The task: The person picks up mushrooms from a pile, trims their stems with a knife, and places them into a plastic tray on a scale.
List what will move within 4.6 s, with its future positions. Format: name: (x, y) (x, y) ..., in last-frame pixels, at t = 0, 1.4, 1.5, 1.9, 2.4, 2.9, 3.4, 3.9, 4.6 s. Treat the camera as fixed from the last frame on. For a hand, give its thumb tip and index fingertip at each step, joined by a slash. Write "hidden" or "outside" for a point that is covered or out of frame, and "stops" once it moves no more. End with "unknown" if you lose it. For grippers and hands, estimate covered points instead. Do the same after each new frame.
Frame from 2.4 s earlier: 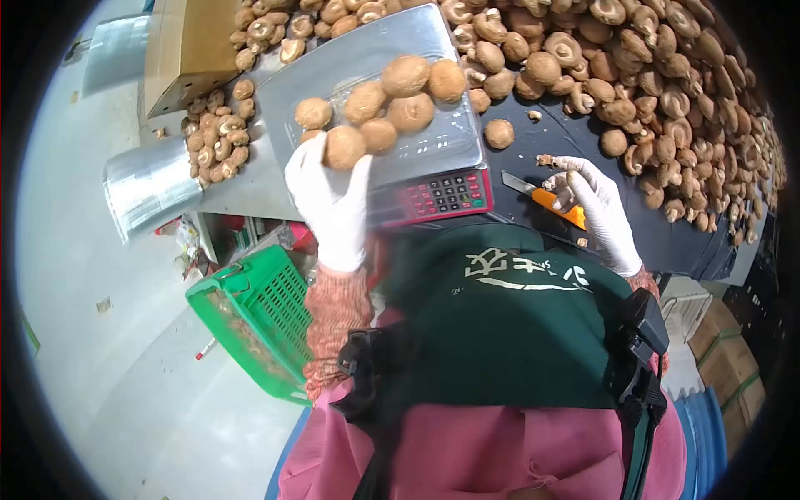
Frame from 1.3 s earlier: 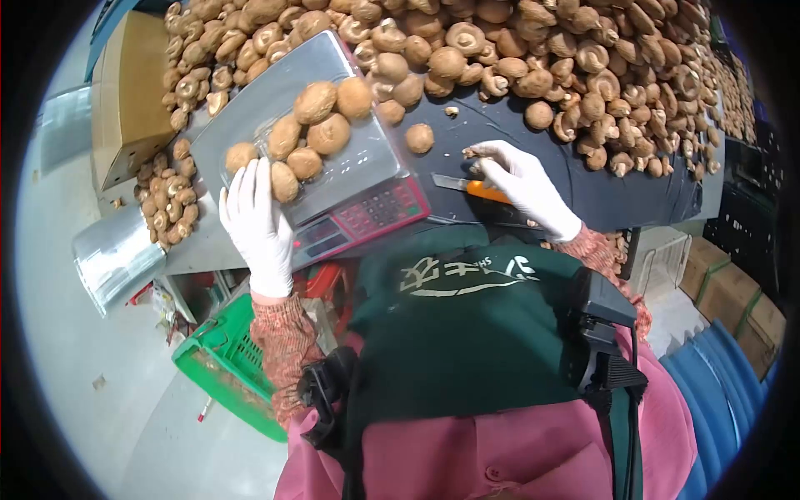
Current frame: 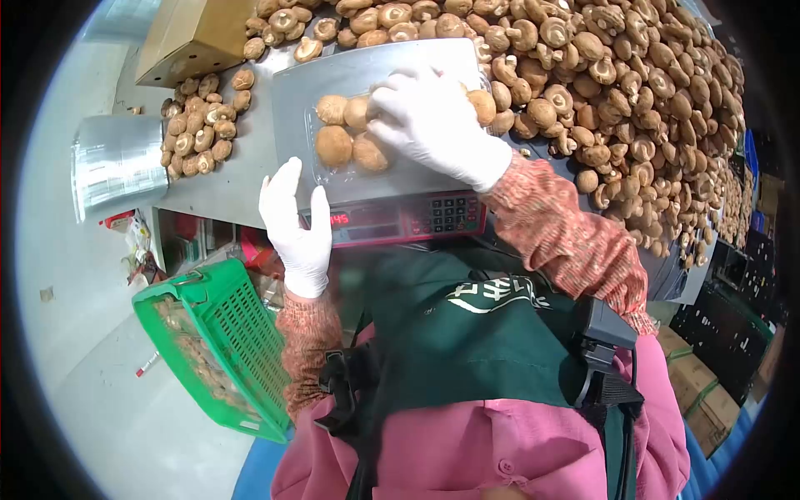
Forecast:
large brown mushroom: hidden (598, 154) (603, 153) (611, 187) (569, 203) (566, 205) (609, 249) (641, 264) (612, 245)
left hand: (310, 190)/(296, 161) (325, 192)/(312, 165) (336, 194)/(322, 162) (483, 202)/(491, 168) (563, 215)/(560, 184) (560, 220)/(561, 187) (561, 232)/(562, 229) (567, 229)/(566, 224) (605, 249)/(607, 239)
right hand: (380, 125)/(383, 109) (590, 164)/(613, 143) (594, 162)/(606, 144) (625, 208)/(608, 164) (570, 240)/(611, 181) (562, 245)/(594, 193) (595, 267)/(620, 230) (638, 280)/(644, 244) (599, 269)/(631, 222)

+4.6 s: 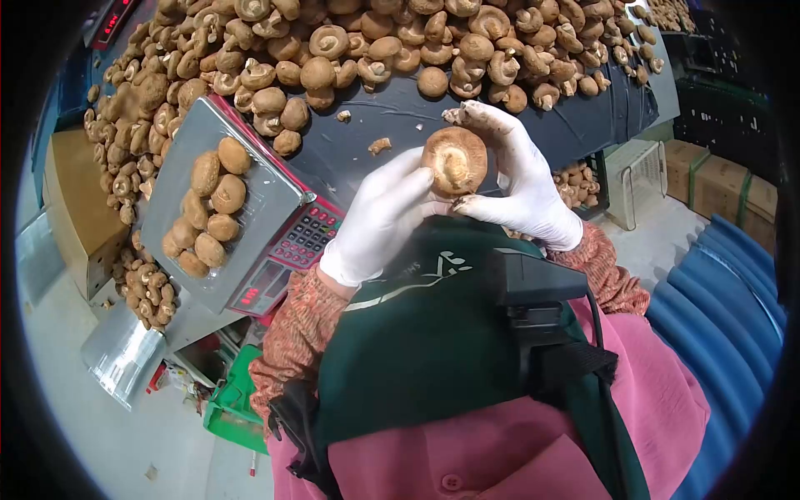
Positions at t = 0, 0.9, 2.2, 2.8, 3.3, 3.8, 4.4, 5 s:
large brown mushroom: (454, 161) (404, 155) hidden hidden hidden hidden hidden hidden
brown mushroom: hidden hidden hidden (509, 81) (575, 173) hidden hidden hidden
large round brown mushroom: hidden hidden hidden (490, 23) (490, 23) (490, 23) (491, 22) (414, 129)
mushroom with cracked cap: hidden hidden hidden hidden (517, 98) (517, 98) (443, 155) (446, 153)
left hand: (439, 177)/(452, 153) (365, 160)/(400, 143) (383, 180)/(404, 177) (380, 176)/(401, 169) (381, 172)/(400, 167) (368, 171)/(385, 164) (391, 164)/(407, 161) (432, 170)/(387, 107)
right hand: (454, 203)/(464, 111) (439, 193)/(449, 122) (557, 173)/(565, 147) (510, 100)/(517, 66) (574, 174)/(572, 149) (490, 56)/(478, 35) (499, 43)/(496, 30) (461, 104)/(434, 106)

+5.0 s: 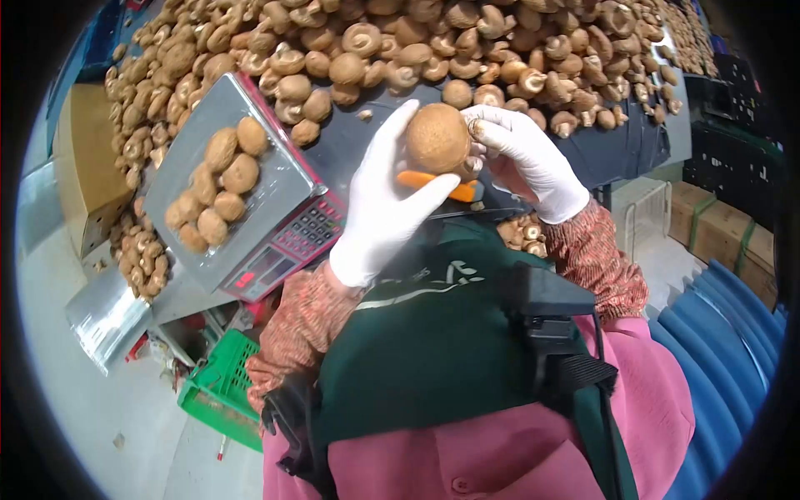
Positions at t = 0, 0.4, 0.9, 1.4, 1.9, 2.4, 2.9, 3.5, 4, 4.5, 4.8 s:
clear plastic tray: (218, 186) (218, 186) (218, 186) (218, 186) (218, 186) (224, 189) (178, 202) (74, 194) (61, 172) stops
round brown mushroom: (192, 237) (192, 237) (192, 237) (192, 237) (192, 237) (192, 237) (157, 249) (60, 238) hidden hidden hidden
small brown mushroom: (189, 205) (189, 205) (189, 205) (189, 205) (189, 205) (189, 205) (153, 217) hidden hidden hidden hidden
large round brown mushroom: (436, 137) (362, 166) (235, 186) (254, 175) (254, 175) (254, 175) (190, 197) (61, 214) (46, 221) hidden hidden
left hand: (449, 179)/(413, 112) (372, 207)/(351, 141) (260, 202)/(202, 183) (173, 239)/(143, 228) (150, 282)/(136, 275) (195, 258)/(194, 247) (165, 264)/(164, 257) (70, 276)/(69, 271) (105, 358)/(105, 361) (84, 351)/(83, 349) (223, 263)/(214, 260)
right hand: (485, 120)/(458, 118) (473, 130)/(444, 125) (426, 140)/(408, 139) (442, 141)/(427, 136) (414, 139)/(401, 135) (301, 162)/(297, 149) (226, 178)/(229, 164) (75, 186)/(76, 187) (86, 205)/(88, 197) (552, 140)/(527, 109) (517, 149)/(505, 131)

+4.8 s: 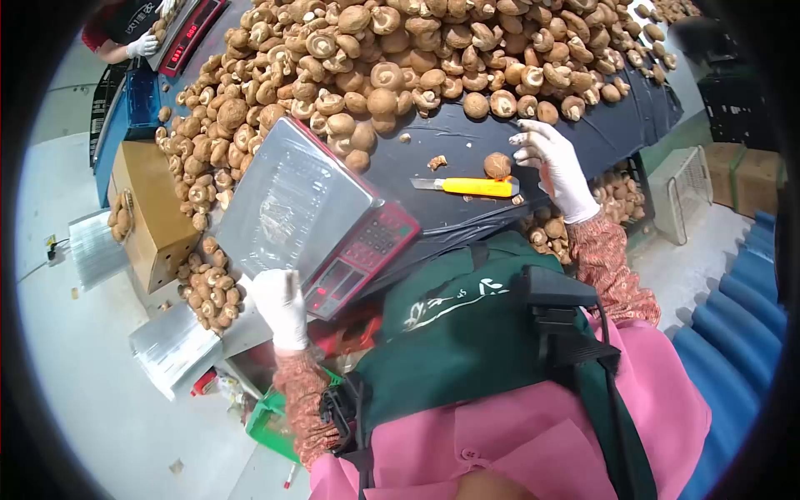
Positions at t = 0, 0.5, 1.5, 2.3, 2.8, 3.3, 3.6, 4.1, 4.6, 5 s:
mushroom with cracked cap: (498, 165) (498, 165) (498, 165) (498, 165) (458, 164) (441, 157) (438, 156) (440, 156) hidden hidden
round brown mushroom: hidden (378, 100) (310, 180) (293, 181) (297, 182) (307, 169) stops
brown mushroom with stem: hidden hidden (389, 81) (423, 121) stops
left hand: (297, 278)/(288, 274) (345, 206)/(327, 178) (314, 184)/(282, 162) (311, 179)/(279, 166) (314, 183)/(280, 169) (321, 180)/(286, 163) (433, 182)/(402, 132) (440, 182)/(425, 131) (448, 182)/(436, 139) (447, 184)/(439, 144)
right hand: (531, 134)/(519, 123) (376, 107)/(378, 88) (384, 81)/(381, 79) (503, 168)/(511, 145) (479, 176)/(486, 144) (451, 170)/(437, 150) (452, 166)/(423, 139) (454, 162)/(425, 140) (569, 160)/(562, 141) (471, 113)/(470, 93)

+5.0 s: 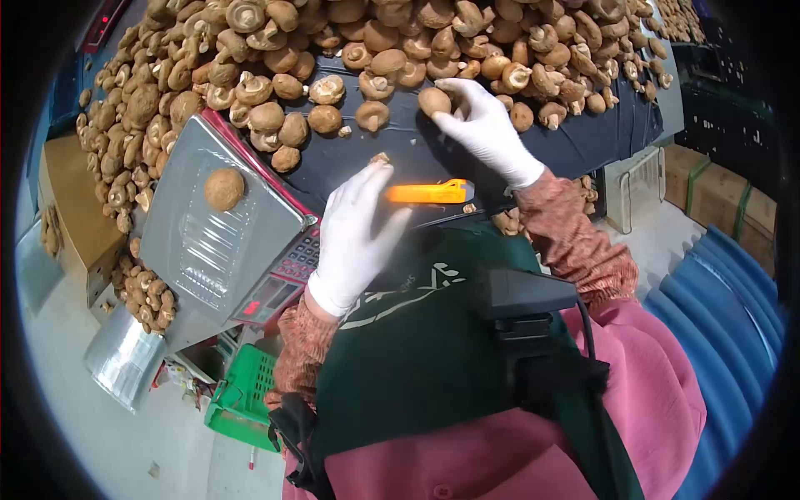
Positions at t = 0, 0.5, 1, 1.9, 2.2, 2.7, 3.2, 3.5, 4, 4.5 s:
orange utility knife: (419, 192) (419, 192) (419, 192) (419, 192) (419, 192) (419, 192) (419, 192) (419, 192) (419, 192) (440, 181)
brown mushroom with stem: (371, 115) (371, 115) (371, 115) (357, 137) (300, 203) (216, 227) stops
small tan mushroom: (434, 102) (374, 155) (374, 202) (188, 198) stops
mushroom with thick stem: hidden hidden hidden (358, 75) (358, 75) (369, 83) (316, 180) (318, 194) (314, 193) (298, 216)
left hand: (394, 211)/(389, 166) (377, 188)/(344, 136) (378, 227)/(357, 180) (219, 225)/(189, 205) (318, 218)/(272, 183) (232, 227)/(193, 220) (339, 207)/(302, 158) (341, 205)/(293, 163) (295, 212)/(311, 159) (315, 236)/(277, 186)
right hand: (434, 116)/(436, 88) (401, 126)/(376, 159) (389, 199)/(392, 189) (370, 163)/(357, 108) (344, 206)/(318, 160) (380, 82)/(387, 68) (345, 171)/(321, 178) (341, 189)/(333, 162) (502, 196)/(507, 182) (438, 193)/(438, 175)

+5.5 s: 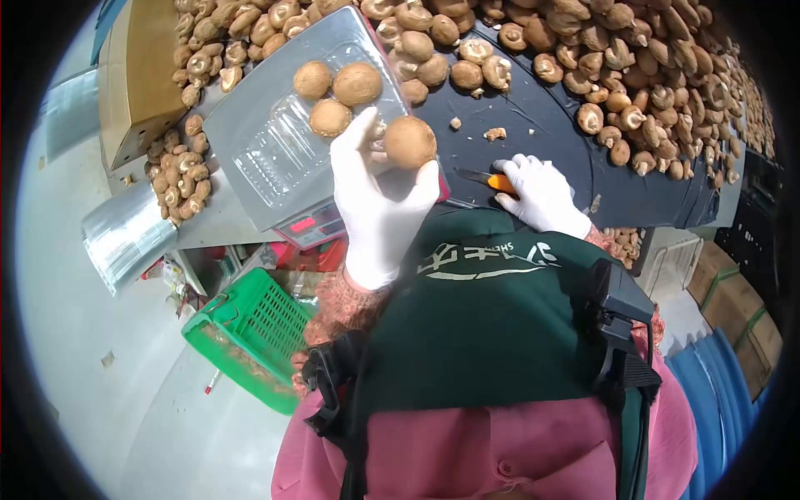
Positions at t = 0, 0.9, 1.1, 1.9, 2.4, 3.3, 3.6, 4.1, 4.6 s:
orange utility knife: (496, 182) (512, 185) (512, 185) (512, 185) (512, 185) (512, 185) (512, 185) (512, 185) (517, 181)
mushroom with thick stem: (409, 142) (305, 155) stops
pale tan mushroom: (496, 71) (503, 84) (457, 155) (292, 117) stops
small dark brown mushroom: (466, 74) (466, 74) (466, 74) (472, 68) (420, 119) hidden hidden hidden hidden
brown mushroom with white underside: (590, 117) (590, 117) (590, 117) (590, 117) (590, 117) (592, 119) (588, 117) (535, 143) (479, 150)
left hand: (426, 165)/(371, 113) (401, 161)/(369, 111) (458, 183)/(458, 123) (293, 128)/(259, 112) (427, 150)/(391, 93) (461, 185)/(468, 138) (474, 179)/(487, 138) (552, 170)/(532, 115) (466, 176)/(470, 108)
right hand: (502, 194)/(502, 170) (526, 107)/(495, 68) (468, 172)/(444, 131) (504, 69)/(470, 69) (451, 86)/(418, 114) (592, 141)/(605, 126) (593, 130)/(598, 115) (551, 175)/(566, 132) (569, 171)/(581, 128)

